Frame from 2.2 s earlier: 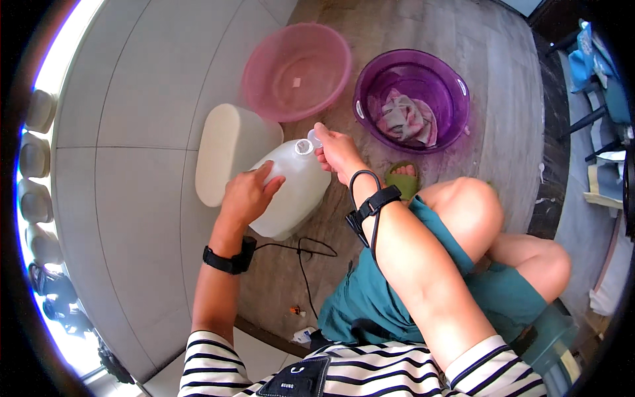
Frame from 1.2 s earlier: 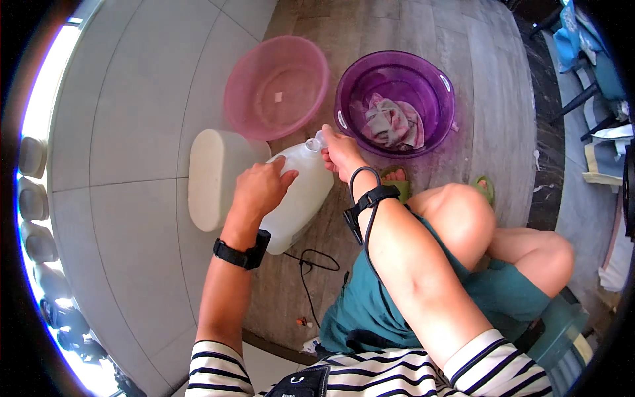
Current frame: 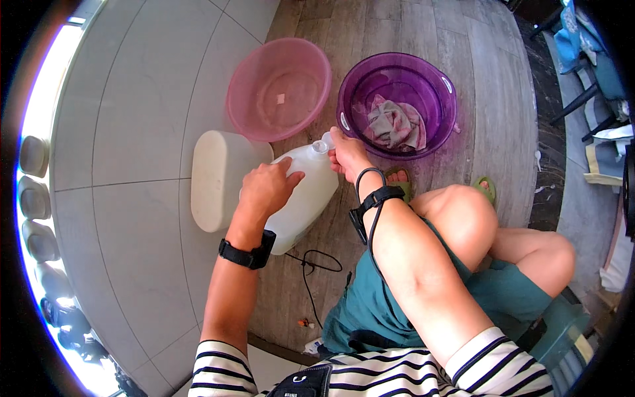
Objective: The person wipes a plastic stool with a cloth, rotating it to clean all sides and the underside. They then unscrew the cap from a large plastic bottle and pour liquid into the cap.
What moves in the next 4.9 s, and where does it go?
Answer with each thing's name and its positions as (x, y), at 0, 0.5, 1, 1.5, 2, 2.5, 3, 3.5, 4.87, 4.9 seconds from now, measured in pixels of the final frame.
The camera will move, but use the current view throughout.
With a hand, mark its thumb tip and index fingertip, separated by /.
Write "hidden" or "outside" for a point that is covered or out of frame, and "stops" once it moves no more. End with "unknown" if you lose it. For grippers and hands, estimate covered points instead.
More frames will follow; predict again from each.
large translucent white plastic bottle: (302, 198) (288, 207) (268, 224) (267, 233) (266, 235) (265, 236) (263, 236) (264, 232) (291, 205) (292, 205)
small white bottle cap: (328, 139) (314, 151) (289, 152) (355, 5) outside hidden (422, 12) (255, 151) (322, 140) (323, 139)
left hand: (301, 175)/(288, 164) (281, 196)/(270, 181) (252, 229)/(243, 212) (242, 246)/(234, 228) (244, 246)/(234, 228) (245, 248)/(234, 230) (244, 249)/(234, 229) (251, 241)/(238, 222) (296, 179)/(280, 170) (297, 178)/(281, 170)
right hand: (334, 125)/(328, 144) (317, 137)/(316, 157) (292, 136)/(292, 160) outside/(361, 17) outside unknown

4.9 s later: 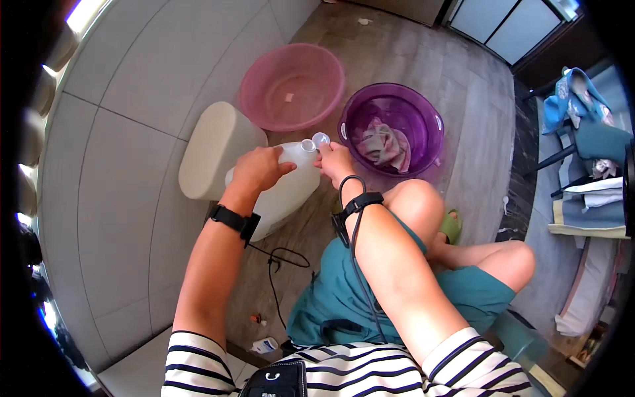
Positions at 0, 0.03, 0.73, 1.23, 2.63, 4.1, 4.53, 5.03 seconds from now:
large translucent white plastic bottle: (281, 191) (282, 190) (287, 187) (287, 186) (250, 206) (250, 211) stops
small white bottle cap: (320, 141) (322, 141) (328, 139) (328, 140) (281, 103) outside (465, 47) (296, 83)
left hand: (293, 166)/(278, 156) (294, 166)/(279, 156) (307, 159)/(291, 151) (308, 158)/(292, 150) (235, 211)/(226, 190) (232, 218)/(221, 197) (229, 222)/(216, 202) (227, 212)/(210, 189)
right hand: (320, 143)/(315, 153) (321, 143)/(316, 153) (329, 142)/(327, 150) (329, 142)/(326, 150) (291, 97)/(286, 112) (475, 6)/(480, 2) (470, 45)/(466, 56) (309, 76)/(302, 100)

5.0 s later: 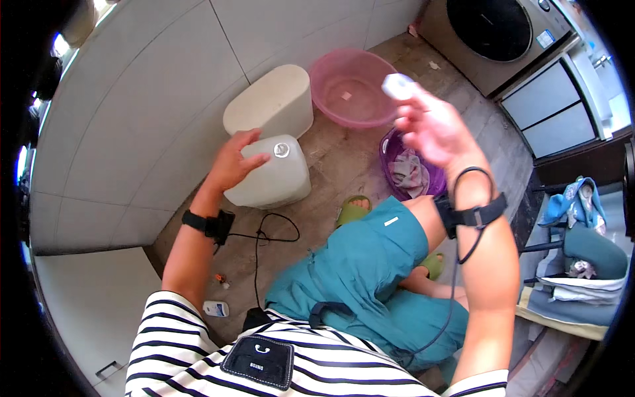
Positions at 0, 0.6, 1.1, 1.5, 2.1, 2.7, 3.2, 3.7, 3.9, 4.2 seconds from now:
small white bottle cap: (398, 86) (292, 130) (281, 147) stops
left hand: (266, 160)/(259, 132) (289, 139)/(288, 118) (284, 154)/(279, 144) (284, 152)/(275, 144) (294, 156)/(288, 147) (281, 159)/(275, 140) (275, 158)/(277, 134) (286, 153)/(274, 145) (286, 153)/(279, 142) (289, 217)/(297, 198)
right hand: (410, 87)/(395, 101) (326, 122)/(306, 152) (498, 152)/(472, 154) (499, 185)/(479, 186) (495, 207)/(480, 205) (493, 205)/(478, 203) (492, 205)/(477, 203) (492, 206)/(478, 203) (491, 206)/(477, 204) (492, 210)/(478, 208)

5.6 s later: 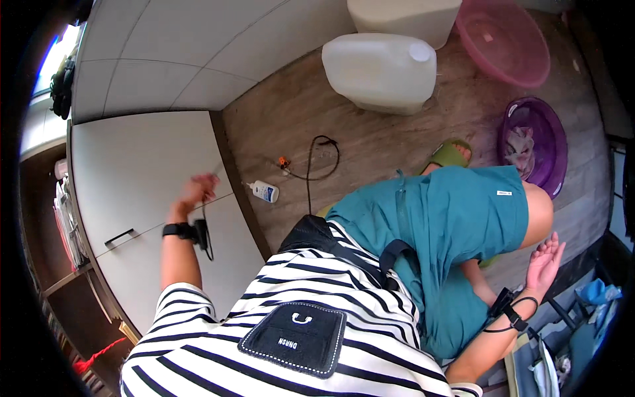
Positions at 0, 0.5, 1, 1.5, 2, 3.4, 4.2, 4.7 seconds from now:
right hand: (563, 244)/(555, 232) (517, 222)/(528, 162) (338, 261)/(345, 248) (393, 264)/(391, 253) (382, 256)/(383, 248) (348, 239)/(353, 242) (355, 260)/(363, 236) (442, 281)/(448, 248)

